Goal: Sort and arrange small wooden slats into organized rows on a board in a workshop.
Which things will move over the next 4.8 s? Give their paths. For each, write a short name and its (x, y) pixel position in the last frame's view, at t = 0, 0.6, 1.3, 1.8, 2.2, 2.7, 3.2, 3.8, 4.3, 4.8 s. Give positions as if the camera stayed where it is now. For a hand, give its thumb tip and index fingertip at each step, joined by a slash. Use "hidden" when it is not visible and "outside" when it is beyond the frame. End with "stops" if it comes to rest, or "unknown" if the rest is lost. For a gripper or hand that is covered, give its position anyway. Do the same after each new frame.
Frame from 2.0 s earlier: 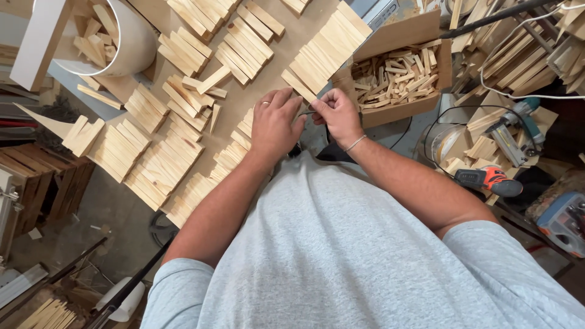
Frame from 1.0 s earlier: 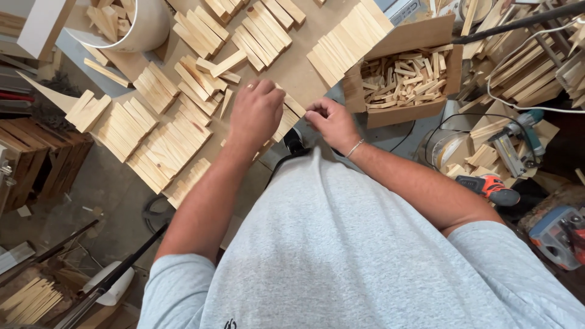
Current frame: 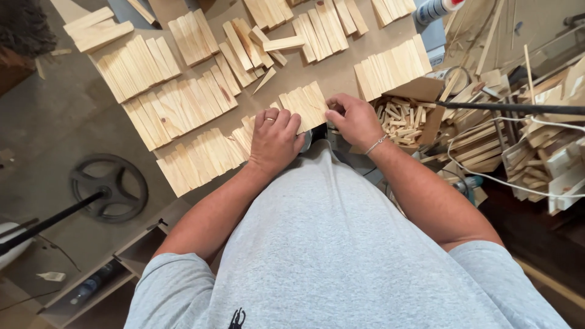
pale wooden slat: (284, 43) (277, 39) (348, 123) (356, 111) (356, 106) (363, 84) (358, 83) stops
pale wooden slat: (270, 47) (270, 47) (270, 47) (270, 47) (270, 47) (270, 47) (270, 47) (270, 47) (270, 47) (257, 36)
left hand: (304, 133)/(295, 123) (302, 129)/(290, 123) (351, 117)/(352, 120) (350, 94)/(351, 106) (353, 95)/(353, 95) (349, 90)/(348, 72) (349, 95)/(351, 88) (327, 103)/(331, 96) (265, 47)/(233, 39) (241, 106)/(241, 113)
right hand: (325, 113)/(327, 105) (290, 43)/(290, 44) (348, 135)/(355, 133) (365, 125)/(364, 122) (365, 120)/(362, 119) (359, 102)/(366, 104) (361, 108)/(365, 108) (361, 111)/(364, 108) (288, 67)/(293, 54) (262, 46)/(266, 46)

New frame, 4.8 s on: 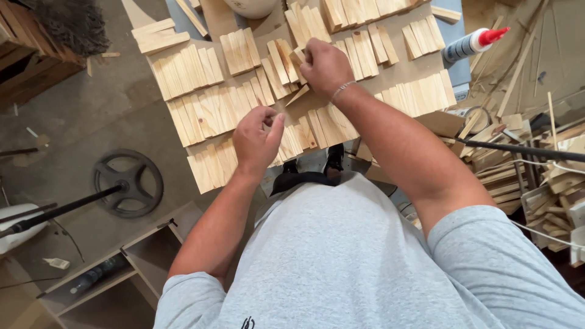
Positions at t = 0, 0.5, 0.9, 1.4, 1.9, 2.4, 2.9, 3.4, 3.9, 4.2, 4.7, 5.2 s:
pale wooden slat: (300, 57) (348, 122) (373, 123) (378, 112) (366, 113) (366, 113) (359, 115) stops
bunch of wooden slats: (405, 97) (405, 97) (405, 97) (405, 97) (405, 97) (405, 97) (405, 97) (405, 97) (403, 105) (400, 111) (395, 115) (395, 117)
left hand: (279, 115)/(278, 122) (330, 117)/(333, 111) (364, 113)/(367, 101) (364, 134)/(373, 121) (350, 100)/(359, 95) (314, 101)/(316, 99) (323, 136)/(326, 132) (333, 135)/(335, 125) (386, 114)/(417, 99) (379, 124)/(423, 106) (378, 125)/(427, 105) (375, 131)/(429, 110)
right hand: (303, 65)/(307, 66) (355, 132)/(363, 116) (377, 140)/(384, 139) (369, 137)/(370, 134) (376, 134)/(385, 125) (363, 130)/(366, 129) (365, 130)/(363, 121) (375, 132)/(377, 130) (409, 119)/(422, 108) (414, 122)/(420, 111) (422, 120)/(423, 111) (416, 129)/(418, 123)

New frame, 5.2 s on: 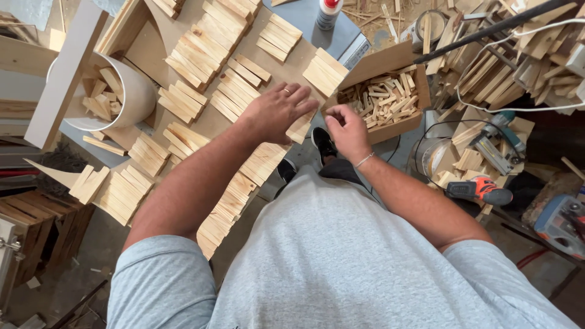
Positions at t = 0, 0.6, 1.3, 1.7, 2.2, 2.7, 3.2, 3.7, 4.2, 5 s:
bunch of wooden slats: (303, 119) (303, 122) (104, 94) (113, 88) (106, 93) stops
small group of wooden slats: (325, 71) (325, 71) (325, 71) (325, 71) (325, 71) (325, 70) (333, 71) (323, 85) (321, 80) (328, 76)
left hand: (286, 148)/(316, 103) (288, 145)/(316, 110) (108, 109)/(71, 85) (106, 87)/(94, 86) (156, 99)/(127, 89) (324, 114)/(318, 86) (349, 93)/(341, 63) (342, 91)/(331, 64) (344, 84)/(328, 65) (349, 80)/(332, 63)
right hand: (327, 118)/(327, 111) (329, 124)/(329, 116) (327, 135)/(327, 130) (329, 147)/(329, 141) (348, 128)/(349, 119) (336, 101)/(332, 86) (362, 63)/(361, 54) (397, 53)/(397, 56) (446, 26)/(446, 30) (386, 101)/(386, 96)

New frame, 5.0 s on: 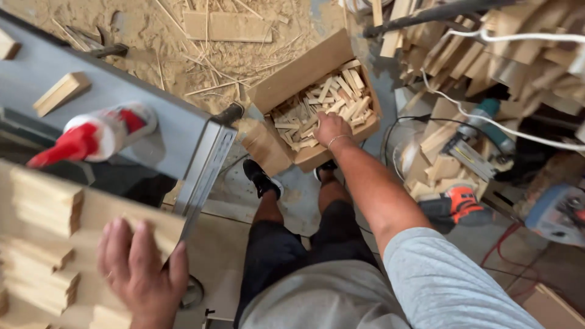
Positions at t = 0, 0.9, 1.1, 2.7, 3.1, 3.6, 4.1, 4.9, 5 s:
small group of wooden slats: (155, 235) (145, 227) (147, 233) hidden (136, 201) (136, 201) (136, 201) (156, 231) (154, 234)
short wooden slat: hidden (309, 95) (314, 105) hidden (323, 210) (258, 244) (204, 247) (163, 213) (162, 213)
wooden slat with a knot: hidden hidden hidden (240, 92) (265, 153) (224, 292) (157, 283) (135, 254) (134, 255)
left hand: (181, 248)/(146, 226) (177, 245)/(139, 232) (177, 247)/(138, 240) (249, 102)/(245, 100) (266, 154)/(262, 158) (216, 285)/(220, 287) outside (185, 263)/(150, 256) (185, 262)/(149, 258)
right hand: (318, 131)/(320, 119) (313, 94)/(316, 97) (308, 111)/(311, 98) (317, 207)/(314, 203) (317, 209)/(318, 202) (246, 257)/(241, 244) (192, 271)/(199, 251) (159, 233)/(149, 217) (162, 233)/(150, 218)

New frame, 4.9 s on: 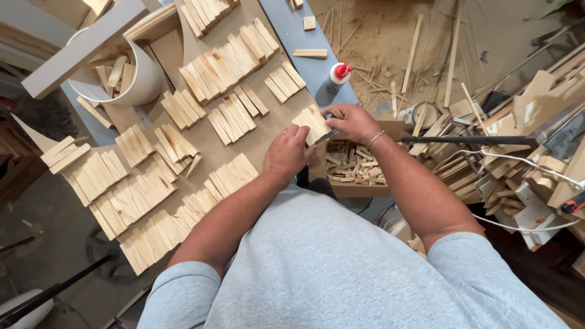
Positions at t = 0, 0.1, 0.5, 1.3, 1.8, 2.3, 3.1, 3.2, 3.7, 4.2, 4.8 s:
short wooden slat: (336, 112) (336, 113) (337, 114) (338, 125) (332, 148) (306, 161) (296, 141) (296, 142) (278, 144) (292, 134) (293, 132)
left hand: (314, 150)/(307, 132) (316, 149)/(308, 131) (319, 146)/(312, 129) (323, 144)/(316, 125) (338, 142)/(338, 136) (293, 156)/(293, 150) (308, 160)/(294, 150) (310, 155)/(292, 150) (285, 152)/(276, 159) (306, 153)/(297, 139) (310, 149)/(301, 142)
right hand: (325, 122)/(321, 113) (326, 122)/(322, 113) (329, 123)/(324, 113) (329, 137)/(326, 110) (343, 116)/(313, 136) (308, 168)/(313, 160) (339, 138)/(341, 134) (339, 136)/(342, 132) (318, 157)/(317, 158) (323, 124)/(324, 116) (324, 125)/(323, 116)

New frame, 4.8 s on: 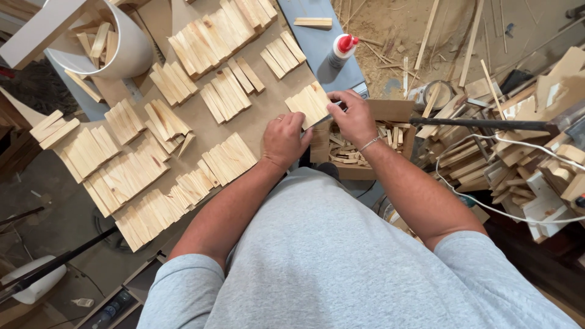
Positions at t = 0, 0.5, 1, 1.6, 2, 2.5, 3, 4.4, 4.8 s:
left hand: (312, 131)/(303, 123) (190, 132)/(193, 134) (124, 194)/(127, 198) (68, 238)/(70, 238) (84, 228)/(83, 228) (99, 216)/(92, 211) (83, 219)/(89, 212) (109, 166)/(91, 137) (117, 154)/(100, 138)
right hand: (328, 106)/(327, 96) (363, 103)/(365, 94) (280, 174)/(277, 154) (208, 192)/(214, 166) (206, 192)/(215, 168) (204, 193)/(214, 168) (206, 191)/(217, 166) (252, 189)/(255, 173) (259, 182)/(264, 167)

